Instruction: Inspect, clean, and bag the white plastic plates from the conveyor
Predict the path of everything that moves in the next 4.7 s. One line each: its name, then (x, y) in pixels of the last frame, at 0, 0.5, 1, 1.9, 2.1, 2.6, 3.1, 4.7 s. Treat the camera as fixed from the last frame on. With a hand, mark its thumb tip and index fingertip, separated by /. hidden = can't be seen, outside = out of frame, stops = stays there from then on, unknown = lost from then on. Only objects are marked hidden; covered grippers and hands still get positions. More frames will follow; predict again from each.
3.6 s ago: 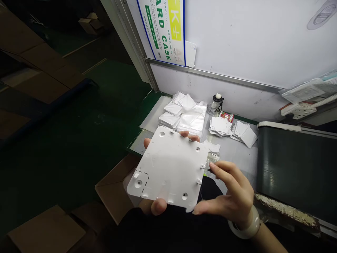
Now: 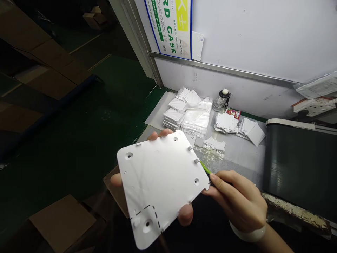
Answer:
white plastic plate: (161, 184) (156, 187) (162, 130) (186, 137) (189, 140) (190, 143) stops
white plastic plate: (225, 121) (225, 121) (225, 121) (225, 121) (225, 121) (318, 80) outside (251, 155)
slim craft knife: hidden hidden (231, 153) hidden hidden (229, 169) (240, 167) (242, 180)
left hand: (209, 215)/(115, 180) (186, 229)/(121, 159) (185, 133)/(155, 116) (186, 133)/(185, 134) (187, 136)/(185, 137) (229, 129)/(229, 119) (225, 135)/(230, 117) (222, 149)/(221, 149)
right hand: (211, 185)/(208, 179) (211, 183)/(207, 178) (233, 153)/(231, 154) (229, 168)/(229, 173) (228, 164)/(229, 170) (228, 162)/(225, 161) (238, 164)/(236, 163) (246, 167)/(245, 168)

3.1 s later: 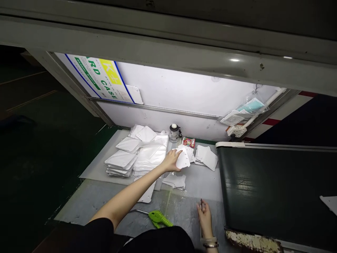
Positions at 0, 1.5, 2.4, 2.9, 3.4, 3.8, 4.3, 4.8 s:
white plastic plate: (147, 193) (147, 193) (147, 193) (147, 193) (141, 189) (138, 194) (147, 185) (152, 187)
white plastic plate: (182, 157) (178, 217) (143, 232) (132, 231) (99, 249) stops
white wiping cloth: (175, 181) (176, 185) (170, 185) (165, 185) (145, 199) (125, 214) (138, 203) (142, 203)
slim craft knife: (202, 206) (202, 227) (192, 220) (187, 221) (171, 207) (160, 197) (148, 214) (149, 220)
left hand: (180, 171)/(183, 150) (181, 188)/(181, 187) (174, 187)/(172, 194) (163, 185)/(164, 187) unknown
right hand: (198, 203)/(198, 200) (203, 207)/(204, 206) (189, 204)/(190, 204) (182, 201)/(183, 200) (155, 183)/(157, 178) (148, 183)/(152, 186) (143, 199)/(151, 195) (146, 201)/(154, 198)

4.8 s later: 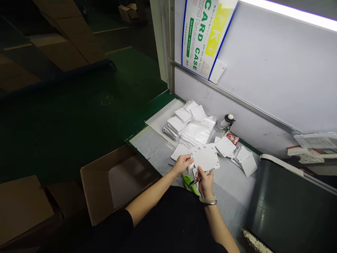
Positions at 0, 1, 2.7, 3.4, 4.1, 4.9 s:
white plastic plate: (205, 158) (168, 150) (178, 162) (177, 156) (177, 156) hidden
white plastic plate: (180, 152) (189, 157) (189, 152) (198, 154) (194, 153) (185, 156)
white wiping cloth: (191, 165) (177, 159) (174, 158) (187, 162) (184, 163) (165, 163)
slim craft knife: (196, 180) (192, 178) (198, 170) (191, 177) (188, 176) (197, 172)
left hand: (194, 159)/(192, 162) (161, 149)/(176, 144) (177, 151)/(179, 150) (190, 155)/(189, 158) (186, 155)/(187, 158) (163, 158)/(162, 159)
right hand: (199, 166)/(201, 167) (189, 162)/(190, 163) (197, 153)/(198, 154) (193, 161)/(197, 161) (191, 160)/(193, 161) (183, 165)/(183, 160)

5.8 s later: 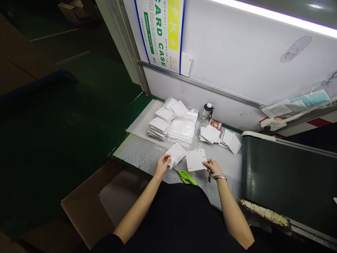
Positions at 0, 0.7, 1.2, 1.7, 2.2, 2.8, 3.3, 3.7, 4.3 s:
white plastic plate: (196, 160) (173, 152) stops
white plastic plate: (211, 134) (211, 134) (212, 133) (202, 140) (199, 156) (201, 162) (201, 168) (202, 217) hidden
white wiping cloth: (171, 162) (168, 176) (170, 169) (179, 146) (185, 150) (185, 154) (187, 149) (201, 165) (208, 183)
slim craft knife: (210, 175) (208, 162) (206, 155) (205, 163) (204, 172) (203, 182) (204, 181) (223, 169) (240, 182)
left hand: (171, 159)/(170, 157) (173, 164)/(172, 165) (172, 159)/(170, 159) (179, 148)/(178, 145) (189, 150)/(188, 149) (189, 153)/(187, 157) (187, 150)/(189, 154) (198, 166)/(190, 175) (203, 186)/(200, 193)
right hand: (203, 160)/(204, 164) (184, 147)/(184, 147) (210, 139)/(210, 140) (206, 151)/(206, 155) (199, 168)/(201, 171) (200, 170)/(198, 175) (195, 179)/(201, 184) (226, 172)/(223, 170) (225, 214)/(221, 188)

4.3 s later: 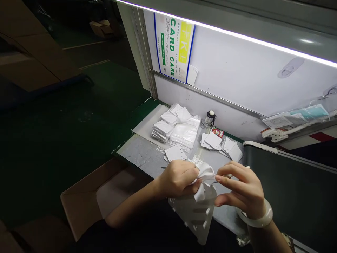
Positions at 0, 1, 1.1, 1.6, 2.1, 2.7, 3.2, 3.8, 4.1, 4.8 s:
white plastic plate: (194, 209) (197, 203) (198, 202) (194, 188) (193, 176) (195, 170) (178, 202) (176, 211) (176, 209) (175, 205)
white wiping cloth: (203, 177) (200, 167) (199, 167) (190, 156) (186, 151) (189, 150) (199, 171) (198, 181) (198, 181) (197, 178)
slim craft knife: (232, 176) (239, 177) (241, 179) (245, 191) (250, 193) (256, 187) (233, 170) (237, 162) (236, 161) (235, 159)
left hand: (199, 179)/(195, 186) (198, 167)/(189, 177) (198, 165)/(189, 176) (188, 155)/(180, 167) (186, 147)/(181, 159) (190, 146)/(188, 156) (200, 172)/(185, 173) (200, 182)/(187, 181) stops
right hand: (216, 204)/(214, 179) (210, 187)/(217, 180) (211, 188)/(216, 183) (205, 222)/(216, 204) (208, 204)/(215, 199) (210, 191)/(217, 194) (219, 187)/(217, 177) (211, 202)/(208, 182) (211, 200)/(208, 181) (208, 197)/(207, 179)

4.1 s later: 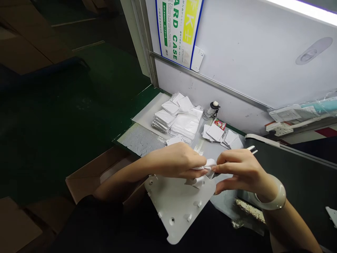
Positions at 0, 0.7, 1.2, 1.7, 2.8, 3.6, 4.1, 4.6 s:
white plastic plate: (180, 202) (179, 198) (178, 197) (177, 196) (177, 193) (179, 189) (180, 187) (181, 185)
white wiping cloth: (202, 172) (200, 170) (200, 170) (200, 170) (199, 168) (199, 161) (198, 158) (198, 157)
slim craft knife: (245, 154) (243, 152) (243, 151) (244, 152) (246, 154) (250, 156) stops
left hand: (204, 173)/(191, 172) (203, 171)/(189, 170) (202, 171)/(189, 170) (201, 171)/(189, 170) (200, 168)/(187, 168) (200, 163)/(185, 162) (197, 159)/(184, 162) (198, 159)/(184, 162)
right hand: (216, 192)/(213, 173) (213, 189)/(211, 171) (212, 189)/(211, 171) (212, 189)/(210, 171) (210, 185)/(212, 172) (209, 174)/(214, 166) (209, 171)/(214, 163) (210, 170)/(213, 163)

